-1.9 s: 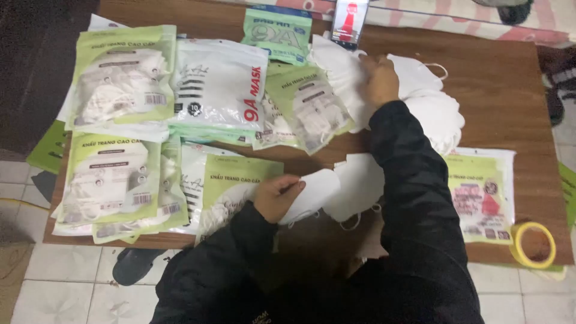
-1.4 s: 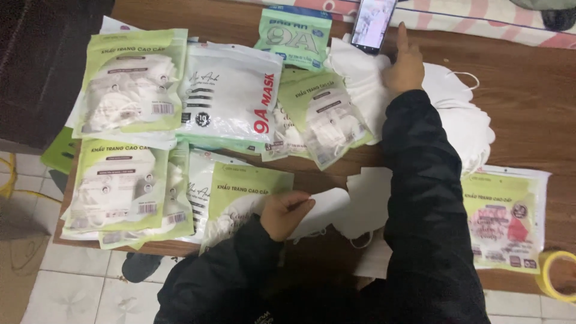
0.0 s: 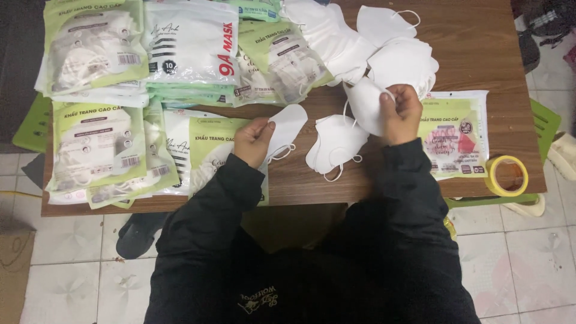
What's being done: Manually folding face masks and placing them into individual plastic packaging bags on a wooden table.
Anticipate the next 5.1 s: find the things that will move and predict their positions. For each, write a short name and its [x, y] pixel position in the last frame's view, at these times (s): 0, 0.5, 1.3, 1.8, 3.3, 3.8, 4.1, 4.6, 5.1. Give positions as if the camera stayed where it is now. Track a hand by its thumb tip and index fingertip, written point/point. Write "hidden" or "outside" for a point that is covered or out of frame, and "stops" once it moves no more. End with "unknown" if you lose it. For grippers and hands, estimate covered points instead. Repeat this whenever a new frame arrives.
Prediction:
stack of white face masks: [285, 129] [294, 153] [300, 153] [294, 148] [289, 143] [291, 143] [300, 150] stops
white face mask: [367, 106] [309, 152] hidden hidden hidden hidden hidden hidden hidden
white face mask: [338, 141] [338, 141] [338, 141] [335, 137] [347, 120] [316, 151] [315, 144] hidden hidden
white face mask: hidden hidden hidden hidden hidden [362, 109] [362, 109] [362, 109] [351, 115]
left hand: [271, 122]/[275, 121] [290, 140]/[292, 137] [292, 140]/[295, 135] [284, 137]/[293, 130] [281, 135]/[285, 129] [289, 133]/[293, 133] [287, 132]/[292, 135] [284, 135]/[285, 140] [279, 134]/[285, 140]
right hand: [386, 93]/[390, 91] [318, 135]/[319, 131] [306, 142]/[306, 122] [335, 128]/[342, 113] [362, 107]/[362, 102] [314, 138]/[312, 133] [318, 135]/[317, 131] [345, 112]/[352, 101] [349, 120]/[360, 99]

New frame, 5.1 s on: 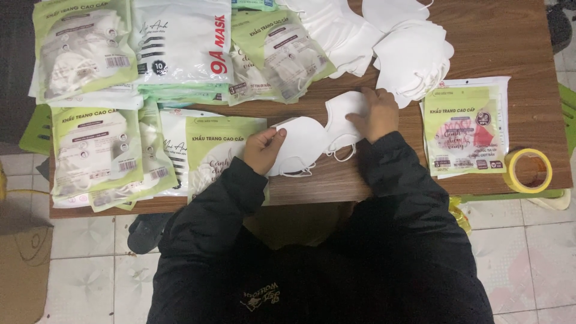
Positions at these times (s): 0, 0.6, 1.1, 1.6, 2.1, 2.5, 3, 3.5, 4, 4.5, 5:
white face mask: [345, 118] [343, 122] [345, 139] [308, 149] hidden hidden hidden hidden hidden hidden hidden
white face mask: hidden hidden hidden [343, 112] [343, 112] [339, 117] [339, 119] [338, 119] [339, 118] [342, 116] [321, 154]
right hand: [353, 115]/[364, 91] [357, 103]/[358, 99] [355, 108]/[358, 99] [319, 124]/[321, 120] [337, 107]/[340, 103] [344, 116]/[360, 92] [346, 118]/[357, 99] [345, 117]/[354, 100] [344, 117]/[351, 95] [367, 91]/[371, 88] [328, 127]/[332, 121]

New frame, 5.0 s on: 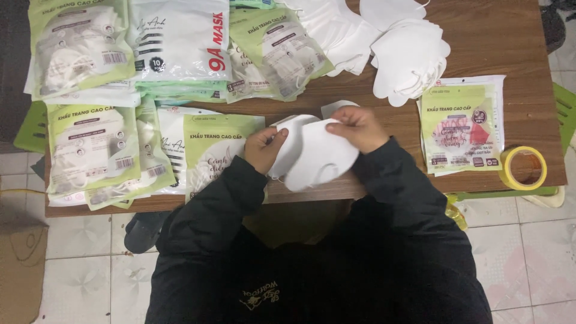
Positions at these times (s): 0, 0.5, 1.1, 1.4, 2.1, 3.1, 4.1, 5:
stack of white face masks: [290, 142] [300, 149] [297, 138] [296, 136] [296, 135] [302, 142] [300, 142] [300, 147]
white face mask: [321, 154] [306, 153] hidden hidden hidden hidden hidden hidden
white face mask: [338, 109] [338, 109] [340, 125] [338, 127] [351, 122] hidden hidden hidden
white face mask: hidden hidden hidden hidden hidden [392, 72] [346, 124] [310, 145]
white face mask: hidden hidden hidden hidden hidden hidden [355, 142] [367, 108]
left hand: [282, 128]/[284, 132] [293, 135]/[294, 138] [274, 126]/[278, 131] [279, 131]/[276, 121] [280, 126]/[282, 120] [282, 125]/[285, 128] [282, 128]/[284, 130] [286, 127]/[289, 130]
right hand: [327, 127]/[330, 121] [311, 131]/[313, 127] [342, 122]/[357, 103] [354, 112]/[358, 108] [372, 94]/[377, 90] [363, 107]/[372, 95] [357, 107]/[362, 103] [319, 124]/[320, 119]

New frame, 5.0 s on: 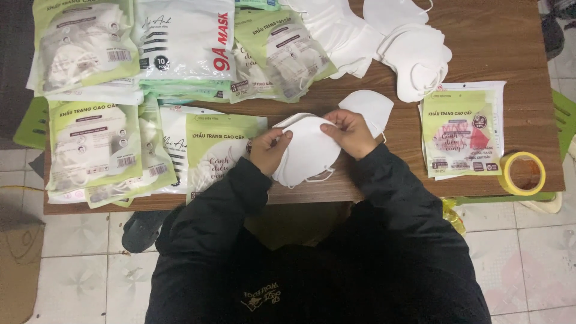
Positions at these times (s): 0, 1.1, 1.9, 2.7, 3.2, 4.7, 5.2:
white face mask: [369, 111] [358, 122] [336, 132] hidden hidden hidden hidden
left hand: [288, 128]/[290, 131] [285, 129]/[287, 133] [284, 126]/[286, 131] [285, 132]/[280, 119] [276, 128]/[286, 130] [310, 144]/[295, 139] [294, 117]/[301, 124]
right hand: [321, 126]/[322, 121] [362, 111]/[370, 100] [340, 116]/[349, 105] [308, 151]/[305, 136] [307, 153]/[310, 130] [311, 140]/[320, 118] [332, 128]/[324, 111]

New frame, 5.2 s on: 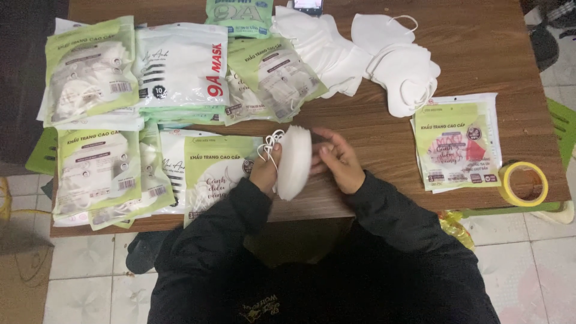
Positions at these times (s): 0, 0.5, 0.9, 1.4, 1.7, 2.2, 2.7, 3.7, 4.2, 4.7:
left hand: [285, 138]/[293, 144] [278, 141]/[285, 149] stops
right hand: [321, 147]/[314, 130] [316, 155]/[313, 136] [316, 152]/[311, 144] [313, 152]/[314, 130] [318, 153]/[313, 143] [314, 156]/[311, 144] [310, 155]/[312, 128] [316, 149]/[310, 139] [314, 150]/[313, 128] [314, 154]/[309, 139]

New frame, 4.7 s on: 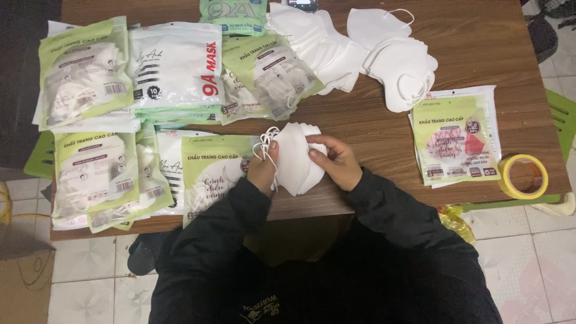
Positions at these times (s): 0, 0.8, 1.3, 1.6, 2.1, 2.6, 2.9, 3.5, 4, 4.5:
stack of white face masks: [299, 159] [298, 159] [299, 159] [299, 159] [299, 159] [300, 158] [298, 161] [296, 155] [293, 138] [304, 156]
left hand: [277, 139]/[281, 146] [275, 140]/[280, 145] [275, 140]/[281, 146] [276, 139]/[281, 147] [275, 140]/[282, 149] [277, 139]/[282, 146] [281, 142]/[279, 150] [267, 150]/[275, 128] [295, 151]/[285, 152] [308, 162]/[303, 143]
right hand: [311, 152]/[306, 137] [309, 152]/[306, 138] [312, 149]/[307, 138] [309, 152]/[304, 139] [306, 155]/[304, 138] [309, 153]/[311, 124] [321, 141]/[319, 121] [324, 141]/[325, 127] [321, 143]/[324, 131] [309, 156]/[311, 135]

